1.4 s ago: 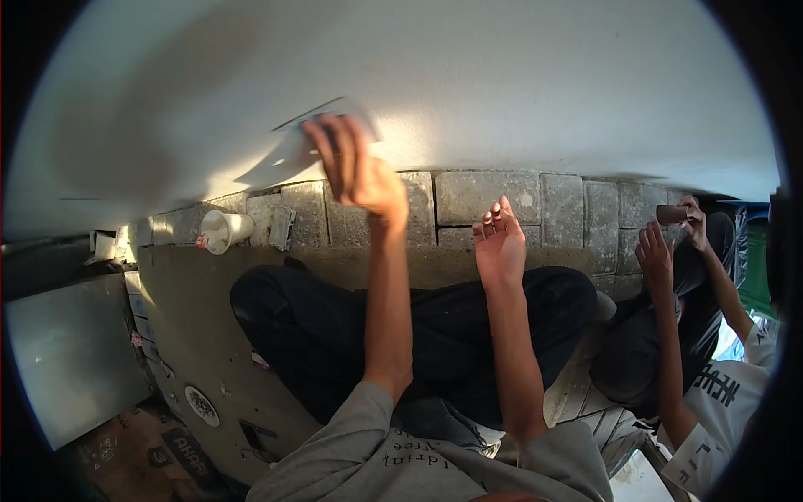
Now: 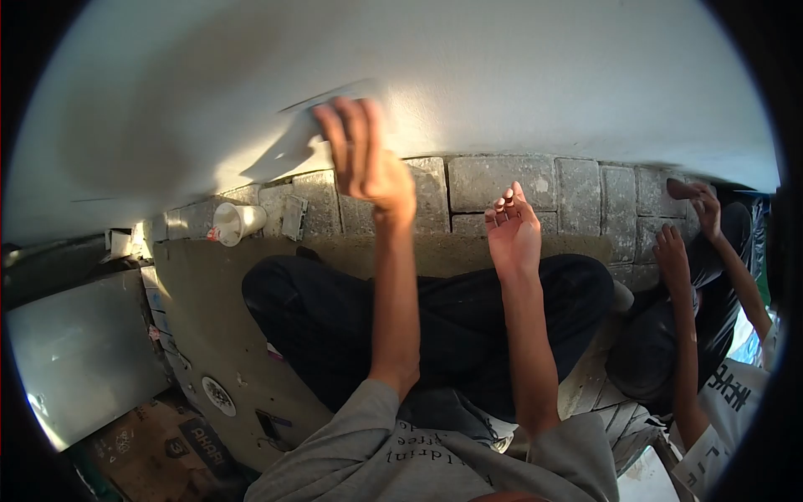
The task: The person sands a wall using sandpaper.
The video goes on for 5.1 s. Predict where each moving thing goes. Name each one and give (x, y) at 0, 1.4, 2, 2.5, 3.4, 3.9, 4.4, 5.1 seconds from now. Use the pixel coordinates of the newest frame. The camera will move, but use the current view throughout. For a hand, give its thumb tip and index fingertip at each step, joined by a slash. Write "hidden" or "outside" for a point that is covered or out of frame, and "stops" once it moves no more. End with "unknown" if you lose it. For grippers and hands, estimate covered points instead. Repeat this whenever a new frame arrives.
sandpaper sheet with blue print: (336, 113) (403, 114) (376, 118) (371, 120) (422, 98) (427, 108) (393, 117) (386, 115)
left hand: (376, 117)/(380, 96) (371, 130)/(383, 152) (232, 173)/(264, 202) (242, 180)/(269, 202) (429, 235)/(422, 231) (432, 232)/(430, 232) stops
right hand: (519, 195)/(512, 182) (406, 120)/(389, 141) (397, 104)/(385, 134) (395, 105)/(390, 134) (397, 91)/(378, 116) (412, 93)/(404, 135) (389, 102)/(382, 129) (394, 98)/(392, 128)

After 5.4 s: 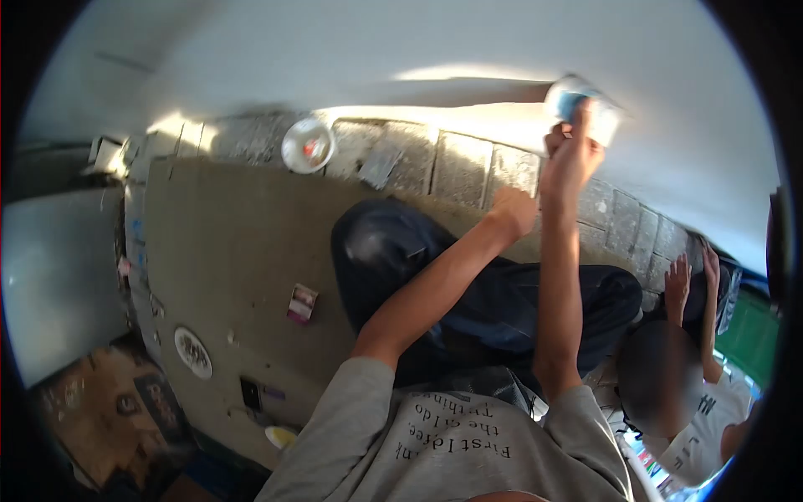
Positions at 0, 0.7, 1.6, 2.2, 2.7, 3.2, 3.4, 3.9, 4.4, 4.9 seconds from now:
sandpaper sheet with blue print: (583, 109) (620, 126) (605, 109) (634, 117) (633, 107) (610, 112) (602, 110) (608, 122) (606, 130) (595, 128)
left hand: (523, 217)/(522, 218) (545, 214)/(534, 207) (540, 216)/(527, 211) (537, 213)/(529, 210) (534, 217)/(522, 215) (533, 219)/(519, 216) (533, 219)/(519, 216) (537, 220)/(523, 215) (540, 198)/(536, 190) (541, 193)/(536, 186)
right hand: (606, 108)/(589, 130) (616, 115)/(594, 139) (612, 105)/(593, 127) (630, 108)/(603, 125) (631, 101)/(607, 128) (630, 116)/(604, 136) (619, 112)/(595, 136) (616, 119)/(587, 129) (606, 122)/(581, 131) (590, 121)/(566, 129)

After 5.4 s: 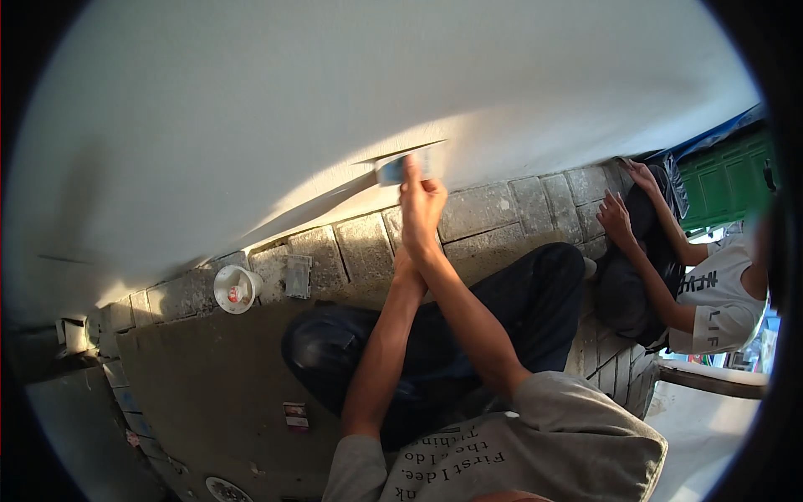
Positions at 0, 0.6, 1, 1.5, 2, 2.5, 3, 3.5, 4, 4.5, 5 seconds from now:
sandpaper sheet with blue print: (410, 164) (461, 154) (393, 169) (445, 159) (465, 153) (469, 137) (436, 147) (426, 144) (425, 142) (446, 132) (445, 136)
left hand: (437, 235)/(433, 233) (438, 251)/(430, 253) (436, 251)/(431, 256) (435, 253)/(429, 257) (434, 253)/(427, 256) (439, 256)/(430, 252) (448, 254)/(438, 243) (429, 256)/(423, 248) unknown
right hand: (408, 161)/(396, 186) (454, 149)/(431, 170) (413, 160)/(404, 186) (442, 156)/(430, 176) (455, 147)/(436, 168) (454, 135)/(438, 168) (439, 145)/(424, 174) (441, 135)/(427, 167) (441, 135)/(429, 172) (466, 125)/(452, 164) (457, 128)/(446, 167)

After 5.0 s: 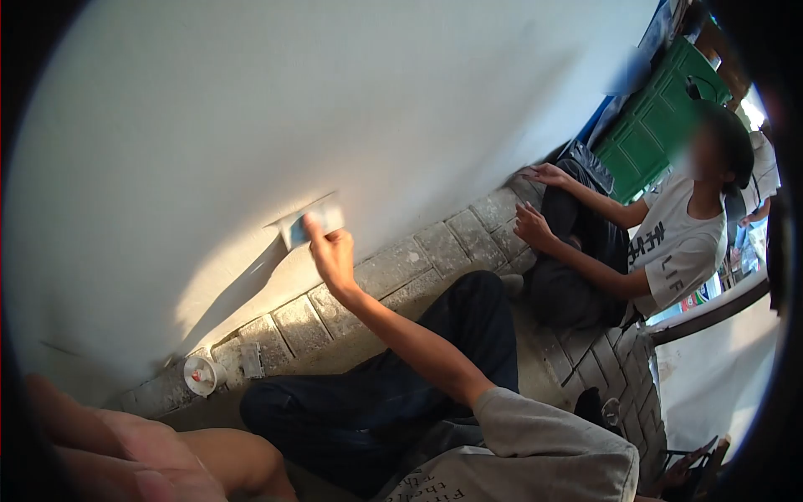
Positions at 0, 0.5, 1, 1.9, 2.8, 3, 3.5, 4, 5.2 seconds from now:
sandpaper sheet with blue print: (310, 221) (335, 209) (346, 204) (323, 211) (296, 228) (338, 210) (337, 219) (302, 229) (340, 221)
right hand: (317, 212)/(319, 244) (331, 205)/(325, 237) (334, 205)/(327, 237) (323, 206)/(322, 240) (307, 214)/(312, 248) (330, 207)/(325, 243) (325, 218)/(319, 251) (305, 226)/(308, 257) (329, 220)/(322, 254)

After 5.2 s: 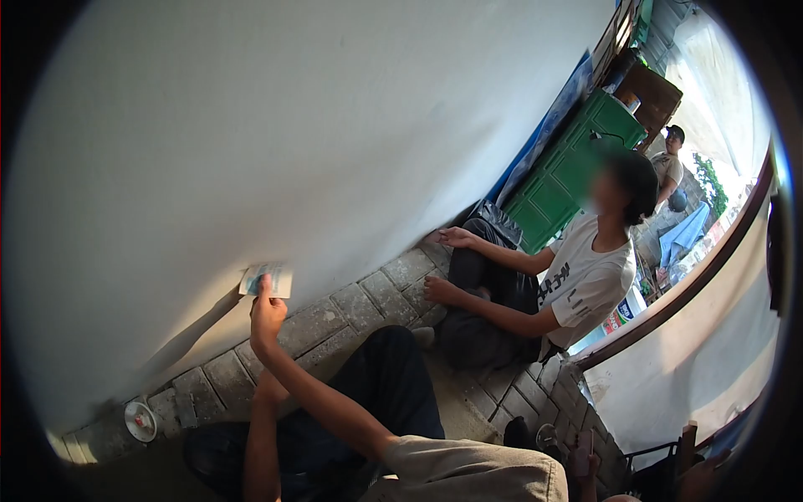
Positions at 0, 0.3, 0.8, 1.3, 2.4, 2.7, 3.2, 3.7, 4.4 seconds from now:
sandpaper sheet with blue print: (266, 280) (261, 277) (234, 288) (225, 296) (232, 288) (237, 285) (238, 283) (245, 278) (251, 267)
left hand: (297, 367)/(291, 366) (299, 377)/(295, 374) (298, 376)/(289, 376) (299, 373)/(291, 372) (286, 334)/(280, 335) (283, 380)/(277, 375) unknown
right hand: (256, 278)/(250, 309) (254, 276)/(248, 308) (231, 288)/(234, 314) (234, 287)/(236, 314) (243, 280)/(234, 296) (248, 278)/(240, 300) (240, 276)/(239, 303) (241, 278)/(241, 303) (244, 267)/(242, 290)

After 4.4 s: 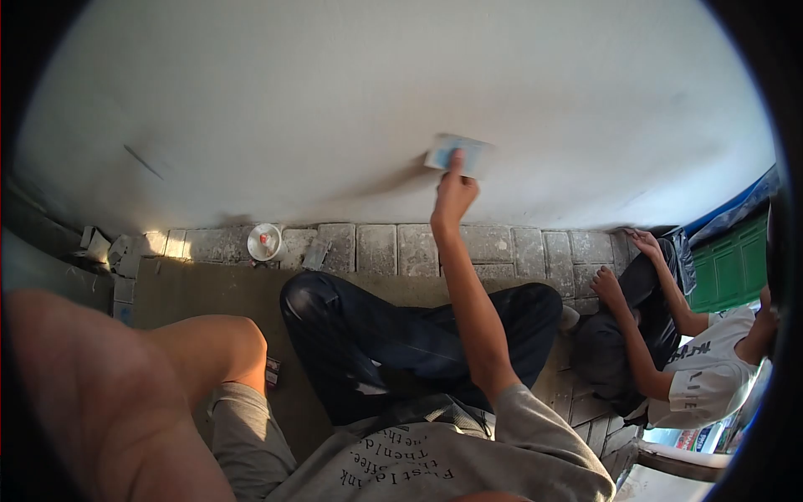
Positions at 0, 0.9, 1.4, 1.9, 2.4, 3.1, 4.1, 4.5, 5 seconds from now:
sandpaper sheet with blue print: (458, 154) (476, 161) (463, 157) (450, 164) (444, 151) (453, 119) (464, 138) (450, 139) (476, 141)
right hand: (451, 151)/(438, 171) (471, 156)/(456, 175) (447, 158)/(437, 185) (448, 164)/(439, 189) (449, 150)/(434, 176) (459, 121)/(443, 149) (455, 141)/(440, 173) (467, 143)/(447, 177) (455, 140)/(436, 170)

